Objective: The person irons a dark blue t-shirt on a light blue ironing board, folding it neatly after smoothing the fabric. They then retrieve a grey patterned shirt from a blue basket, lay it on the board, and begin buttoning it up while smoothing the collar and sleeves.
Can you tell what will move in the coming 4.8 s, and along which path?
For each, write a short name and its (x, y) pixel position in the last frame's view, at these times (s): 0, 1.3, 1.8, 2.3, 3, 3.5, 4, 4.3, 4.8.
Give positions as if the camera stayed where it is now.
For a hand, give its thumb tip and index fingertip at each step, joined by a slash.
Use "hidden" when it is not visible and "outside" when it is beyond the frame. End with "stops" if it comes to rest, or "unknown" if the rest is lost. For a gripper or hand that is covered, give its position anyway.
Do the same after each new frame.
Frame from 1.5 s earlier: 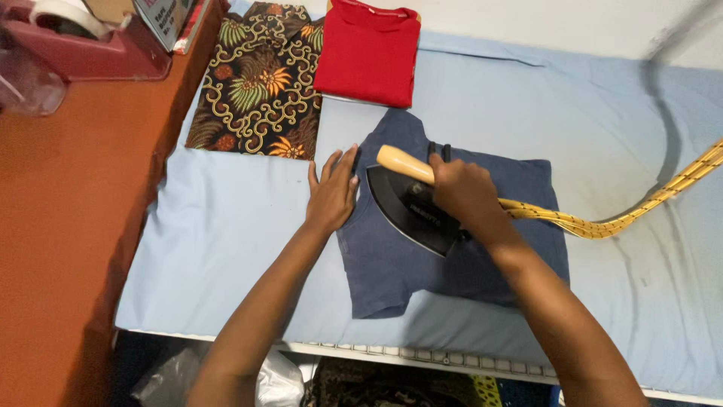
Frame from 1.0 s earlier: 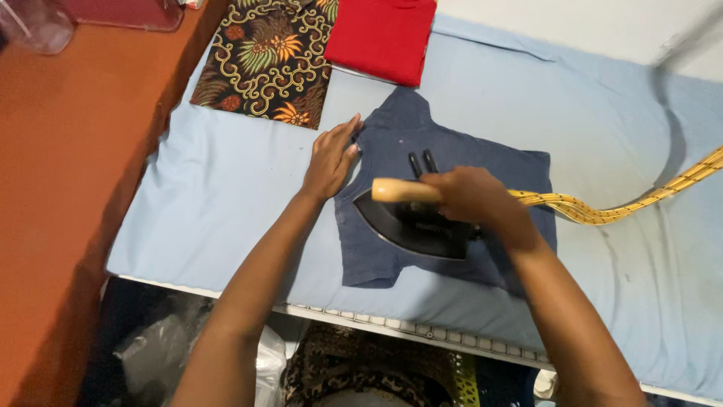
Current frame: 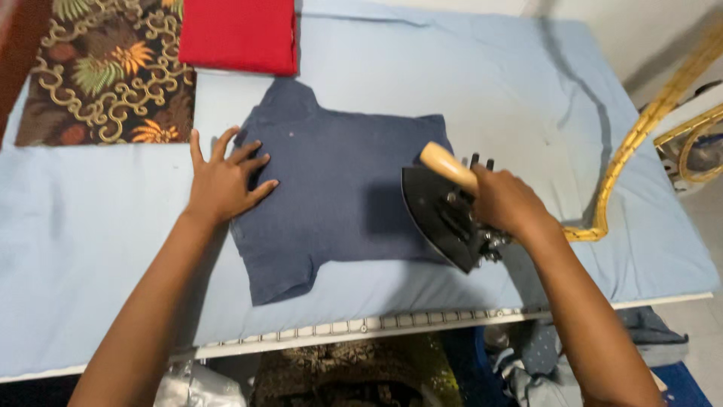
black iron with wooden handle: (452, 209) (391, 229) (339, 134) (311, 139) (324, 224) (365, 214) (460, 185) (454, 223) (467, 144)
left hand: (275, 185)/(265, 160) (250, 203)/(251, 156) (250, 204)/(239, 144) (253, 205)/(232, 135) (243, 166)/(246, 136) (287, 186)/(266, 142) (293, 186)/(273, 144) (302, 174)/(279, 130) (305, 163)/(283, 120)
right hand: (482, 203)/(477, 180) (416, 205)/(403, 187) (356, 104)/(348, 85) (328, 107)/(322, 90) (339, 196)/(320, 184) (388, 184)/(384, 175) (493, 168)/(497, 153) (484, 205)/(479, 185) (497, 127)/(496, 114)

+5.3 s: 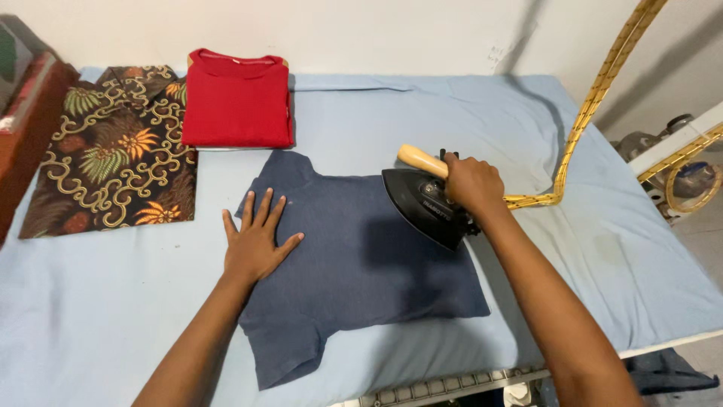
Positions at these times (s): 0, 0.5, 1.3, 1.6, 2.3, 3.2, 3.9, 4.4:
black iron with wooden handle: (432, 198) (418, 223) (339, 212) (319, 187) (330, 208) (342, 280) (466, 265) (506, 207)
left hand: (303, 237)/(282, 198) (307, 234)/(276, 194) (292, 226)/(265, 197) (288, 229)/(264, 201) (263, 231)/(265, 205) (282, 229)/(267, 208) (276, 236)/(278, 198) (300, 323)/(310, 295)
right hand: (454, 178)/(449, 166) (436, 211)/(431, 198) (358, 189)/(357, 182) (329, 165)/(333, 158) (344, 189)/(341, 175) (364, 254)/(351, 244) (496, 252)/(495, 237) (527, 190)/(536, 179)

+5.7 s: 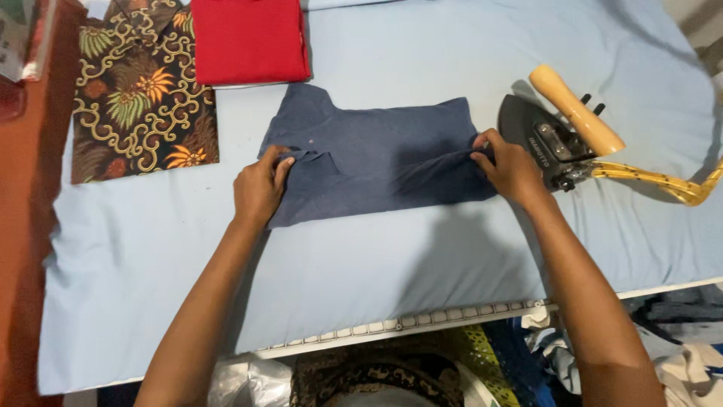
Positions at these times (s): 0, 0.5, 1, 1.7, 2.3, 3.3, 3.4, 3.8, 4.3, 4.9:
black iron with wooden handle: (550, 133) (550, 133) (543, 149) (483, 201) (465, 207) (398, 211) (392, 214) (386, 221) (502, 204) (555, 176)
left hand: (291, 161)/(284, 154) (307, 211)/(297, 178) (456, 202)/(464, 179) (317, 191)/(322, 164) (310, 219)/(311, 183) (288, 196)/(295, 169) (287, 195)/(294, 170) (302, 205)/(292, 167) (300, 202)/(291, 165) (289, 125)/(308, 106)
right hand: (473, 156)/(481, 146) (487, 193)/(508, 173) (557, 129)/(576, 115) (500, 180)/(501, 162) (482, 194)/(471, 170) (401, 187)/(404, 179) (388, 198)/(389, 184) (394, 194)/(388, 182) (534, 185)/(535, 172) (451, 131)/(448, 105)

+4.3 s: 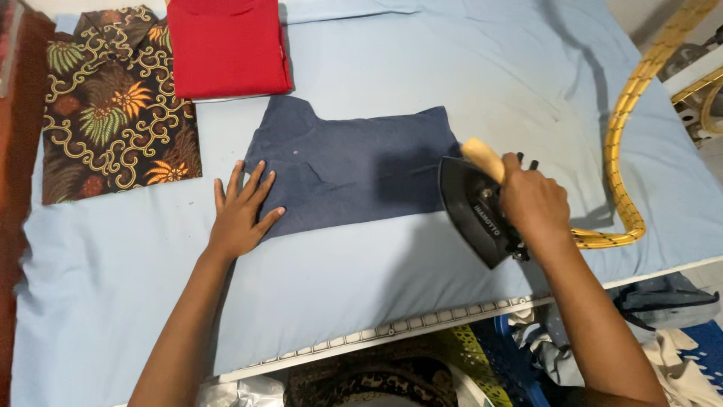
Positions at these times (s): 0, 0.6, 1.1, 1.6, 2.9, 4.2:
black iron with wooden handle: (483, 203) (533, 174) stops
dark blue t-shirt: (352, 172) (352, 172) (341, 164) (347, 173) (351, 163) (353, 192)
left hand: (284, 210)/(273, 174) (269, 133)/(288, 114) (277, 166)/(279, 145) (269, 170)/(266, 160) (300, 106)/(307, 90) (275, 215)/(275, 205)
right hand: (512, 184)/(513, 171) (430, 134)/(427, 109) (333, 158)/(330, 142) (301, 171)/(307, 157) (418, 103)/(409, 96) (319, 224)/(306, 190)

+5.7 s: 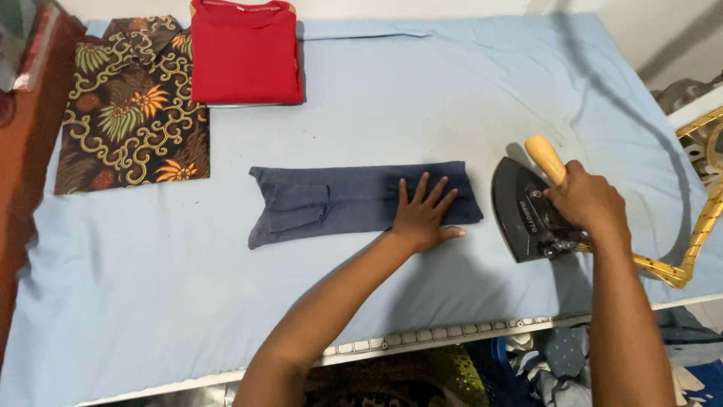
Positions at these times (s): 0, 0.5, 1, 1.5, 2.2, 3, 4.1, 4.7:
black iron with wooden handle: (537, 206) (451, 188) (404, 185) (382, 182) (457, 185) (484, 210) (423, 191) (380, 193)
left hand: (465, 231)/(454, 186) (309, 189)/(315, 184) (314, 197)/(300, 174) (313, 199)/(296, 174) (309, 197)/(292, 172) (307, 214)/(302, 179) (302, 213)/(287, 177) (299, 213)/(273, 172)
right hand: (547, 192)/(569, 179) (472, 177)/(460, 151) (408, 162)/(402, 155) (389, 159)/(379, 148) (485, 159)/(487, 155) (506, 192)/(498, 173) (429, 166)/(422, 150) (393, 157)/(391, 158)

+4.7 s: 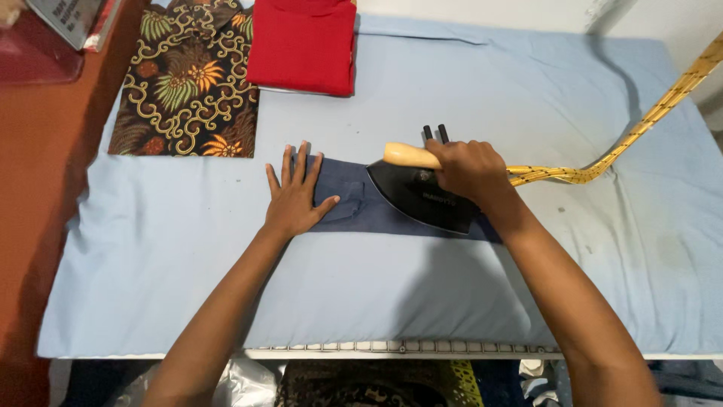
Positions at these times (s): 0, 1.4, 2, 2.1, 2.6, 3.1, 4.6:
black iron with wooden handle: (425, 190) (370, 170) (516, 193) (529, 201) (582, 215) (614, 211) (582, 201)
dark blue t-shirt: (384, 207) (384, 207) (384, 207) (384, 207) (384, 207) (389, 192) (334, 193)
left hand: (338, 199)/(319, 154) (332, 194)/(302, 148) (339, 196)/(307, 147) (337, 197)/(306, 142) (511, 254)/(499, 193) (486, 176)/(483, 151) (403, 210)/(394, 169)
right hand: (443, 156)/(441, 156) (382, 146)/(370, 134) (551, 175)/(552, 161) (562, 186)/(567, 171) (613, 196)/(627, 187) (525, 202)/(547, 176) (600, 186)/(623, 184)

